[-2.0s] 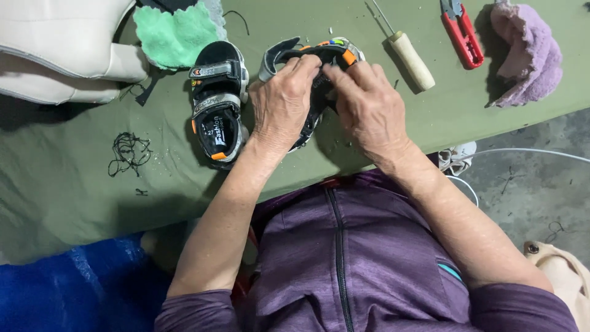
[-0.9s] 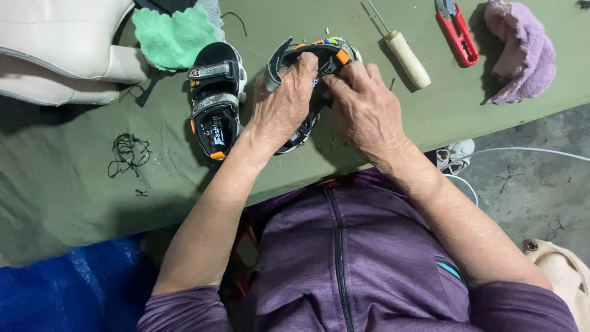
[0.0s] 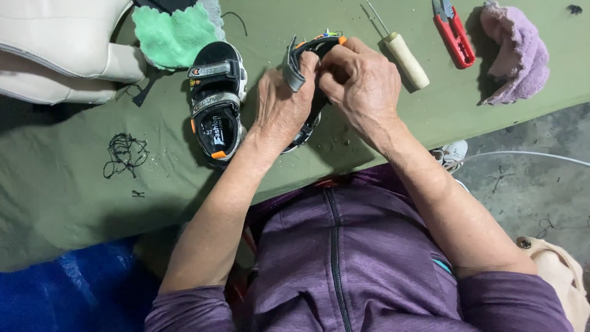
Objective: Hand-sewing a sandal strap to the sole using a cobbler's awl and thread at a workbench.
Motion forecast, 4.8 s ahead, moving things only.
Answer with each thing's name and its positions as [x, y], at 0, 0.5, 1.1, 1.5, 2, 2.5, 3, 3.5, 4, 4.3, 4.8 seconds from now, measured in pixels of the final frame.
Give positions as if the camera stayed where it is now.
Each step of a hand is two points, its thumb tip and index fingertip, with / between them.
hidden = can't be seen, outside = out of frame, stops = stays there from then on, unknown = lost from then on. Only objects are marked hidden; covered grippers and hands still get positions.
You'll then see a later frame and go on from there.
child's black sandal with orange trim: [315, 90] [317, 93] [320, 91] [319, 89] [320, 87] [318, 93] [320, 82] [322, 82] [324, 81] [321, 106] [340, 133]
black sewing thread: hidden hidden hidden [332, 63] [318, 63] [319, 64] [289, 30] [289, 30] [289, 30] [289, 30] [327, 79]
left hand: [309, 66]/[312, 68] [307, 69]/[312, 66] [319, 68]/[315, 65] [319, 64]/[312, 68] [309, 66]/[313, 68] [307, 66]/[308, 68] [320, 81]/[322, 80] [317, 94]/[324, 97] [351, 168]/[346, 154] [294, 107]/[298, 85] [319, 111]/[321, 102]
right hand: [329, 76]/[327, 75] [329, 74]/[332, 72] [331, 74]/[325, 75] [335, 50]/[329, 48] [350, 59]/[354, 32] [314, 69]/[317, 58] [375, 15]/[378, 20] [308, 28]/[324, 19] [350, 61]/outside [343, 101]/[352, 15] [317, 77]/[322, 80]

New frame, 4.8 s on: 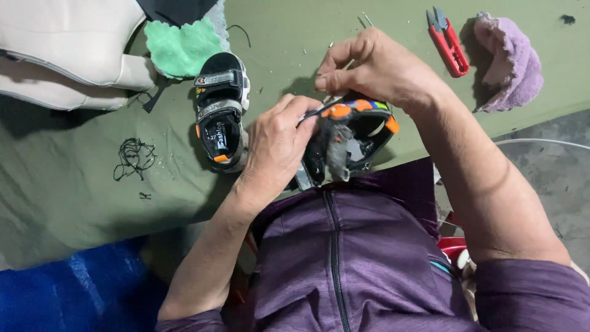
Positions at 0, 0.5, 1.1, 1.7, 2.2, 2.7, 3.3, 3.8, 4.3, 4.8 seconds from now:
child's black sandal with orange trim: [336, 138] [335, 143] [335, 141] [327, 142] [304, 116] [318, 131] [321, 130] [342, 160] [349, 164] [346, 157]
black sewing thread: [323, 88] [342, 60] [347, 73] [355, 67] [329, 150] [379, 83] [381, 114] [332, 122] [375, 120] [368, 100]
left hand: [317, 117]/[318, 109] [320, 114]/[316, 126] [315, 111]/[306, 130] [314, 120]/[301, 127] [276, 97]/[284, 103] [298, 110]/[295, 125] [309, 113]/[306, 102] [326, 127]/[330, 123] [342, 146]/[351, 114] [339, 135]/[349, 117]
right hand: [314, 86]/[319, 89] [339, 55]/[349, 74] [356, 33]/[362, 48] [369, 27]/[364, 50] [332, 171]/[337, 175] [422, 67]/[402, 81] [411, 108]/[407, 134] [344, 108]/[325, 119] [381, 117]/[381, 126] [383, 77]/[376, 93]

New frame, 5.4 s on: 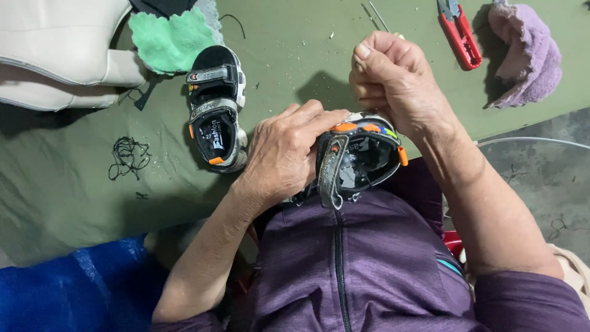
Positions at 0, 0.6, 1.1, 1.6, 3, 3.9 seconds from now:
child's black sandal with orange trim: [348, 159] [348, 148] [323, 124] [328, 125] [317, 111] [315, 101]
wooden-handled awl: [384, 25] [384, 25] [384, 25] [384, 25] [384, 25] [358, 114]
black sewing thread: [360, 100] [359, 93] [361, 80] [363, 68] stops
left hand: [336, 138]/[347, 110] [327, 127]/[330, 124] [310, 103]/[302, 100] [317, 106]/[305, 107] [307, 90]/[295, 94] [300, 84]/[288, 102]
right hand: [357, 46]/[368, 69] [375, 34]/[384, 58] [340, 114]/[356, 111] [364, 91]/[374, 119] [457, 55]/[472, 34] [366, 140]/[360, 106]

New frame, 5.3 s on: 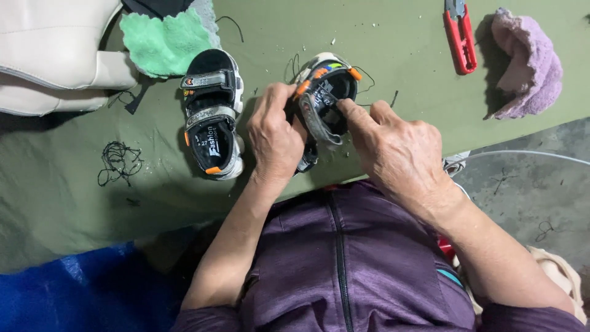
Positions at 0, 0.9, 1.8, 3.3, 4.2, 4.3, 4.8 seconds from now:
child's black sandal with orange trim: [320, 109] [317, 103] [319, 98] [318, 91] [317, 89] [317, 93] [322, 98]
wooden-handled awl: [337, 105] [329, 97] [328, 95] hidden hidden hidden hidden
left hand: [307, 96]/[295, 95] [296, 95]/[299, 82] [295, 95]/[297, 79] [292, 90]/[295, 77] [293, 89]/[296, 77] [292, 90]/[296, 78] [296, 90]/[300, 82]
right hand: [357, 127]/[345, 101] [354, 124]/[337, 101] [348, 125]/[332, 97] [347, 112]/[326, 90] [340, 105]/[326, 87] [340, 107]/[329, 87] [341, 105]/[337, 91]

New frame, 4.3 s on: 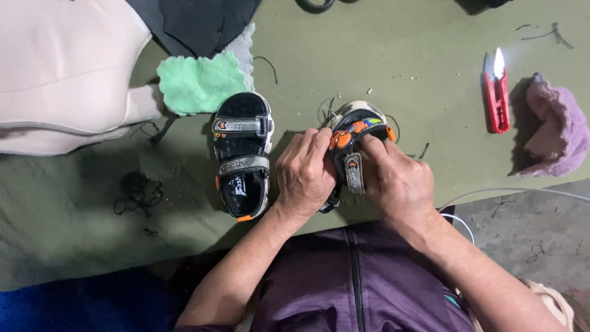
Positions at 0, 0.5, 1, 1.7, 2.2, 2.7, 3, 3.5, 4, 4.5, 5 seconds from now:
child's black sandal with orange trim: [350, 149] [356, 154] [379, 185] [383, 196] [387, 200] [382, 196] [382, 196] [385, 198] [393, 203] [385, 198] [371, 200]
black sewing thread: [395, 126] [395, 126] [390, 129] [382, 133] [377, 132] [373, 141] [373, 139] [373, 144] [370, 145] [369, 135] [352, 135]
left hand: [325, 142]/[330, 132] [329, 144]/[334, 138] [355, 169]/[354, 163] [348, 179]/[357, 181] [355, 183]/[361, 184] [345, 178]/[356, 177] [343, 178]/[357, 177] [348, 180]/[372, 170] [340, 188]/[387, 177] [346, 181]/[371, 173] [331, 187]/[358, 177]
right hand: [369, 159]/[361, 139] [369, 155]/[368, 143] [438, 134]/[432, 129] [400, 140]/[396, 139] [379, 123]/[384, 124] [375, 133]/[382, 139] [381, 135]/[388, 140] [385, 145]/[394, 149] [357, 145]/[363, 136] [383, 128]/[389, 132] [367, 146]/[373, 154]

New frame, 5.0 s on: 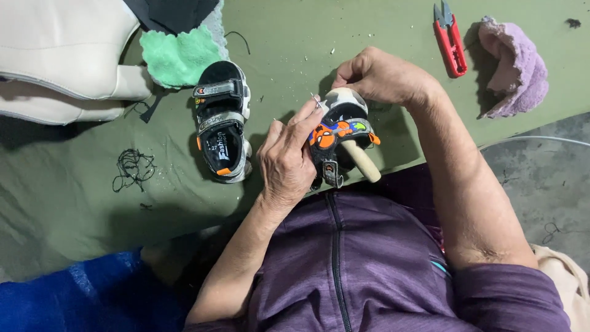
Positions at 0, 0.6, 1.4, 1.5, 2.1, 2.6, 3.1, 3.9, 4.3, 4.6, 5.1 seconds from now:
child's black sandal with orange trim: [336, 134] [321, 115] [326, 107] [325, 108] [324, 110] [323, 113] [327, 108] [330, 110] [330, 108] stops
wooden-handled awl: [358, 157] [337, 127] [341, 121] [339, 121] [339, 121] [338, 124] [341, 121] [345, 122] [343, 118] stops
black sewing thread: [324, 94] [361, 98] [307, 79] [306, 80] [298, 77] [303, 82] [313, 77] stops
left hand: [300, 128]/[320, 110] [286, 115]/[303, 93] [294, 108]/[310, 89] [293, 108]/[310, 89] [298, 108]/[299, 91] [302, 114]/[298, 77] [296, 105]/[303, 75] [301, 109]/[307, 79] [311, 103]/[306, 80] [313, 101]/[309, 76] [312, 99]/[310, 76]
right hand: [337, 99]/[343, 104] [343, 133]/[354, 123] [338, 127]/[334, 119] [336, 127]/[332, 119] [334, 127]/[337, 117] [335, 130]/[338, 117] [348, 131]/[336, 124] [345, 133]/[346, 121] [347, 127]/[344, 115] [344, 132]/[350, 111] [350, 125]/[348, 112]

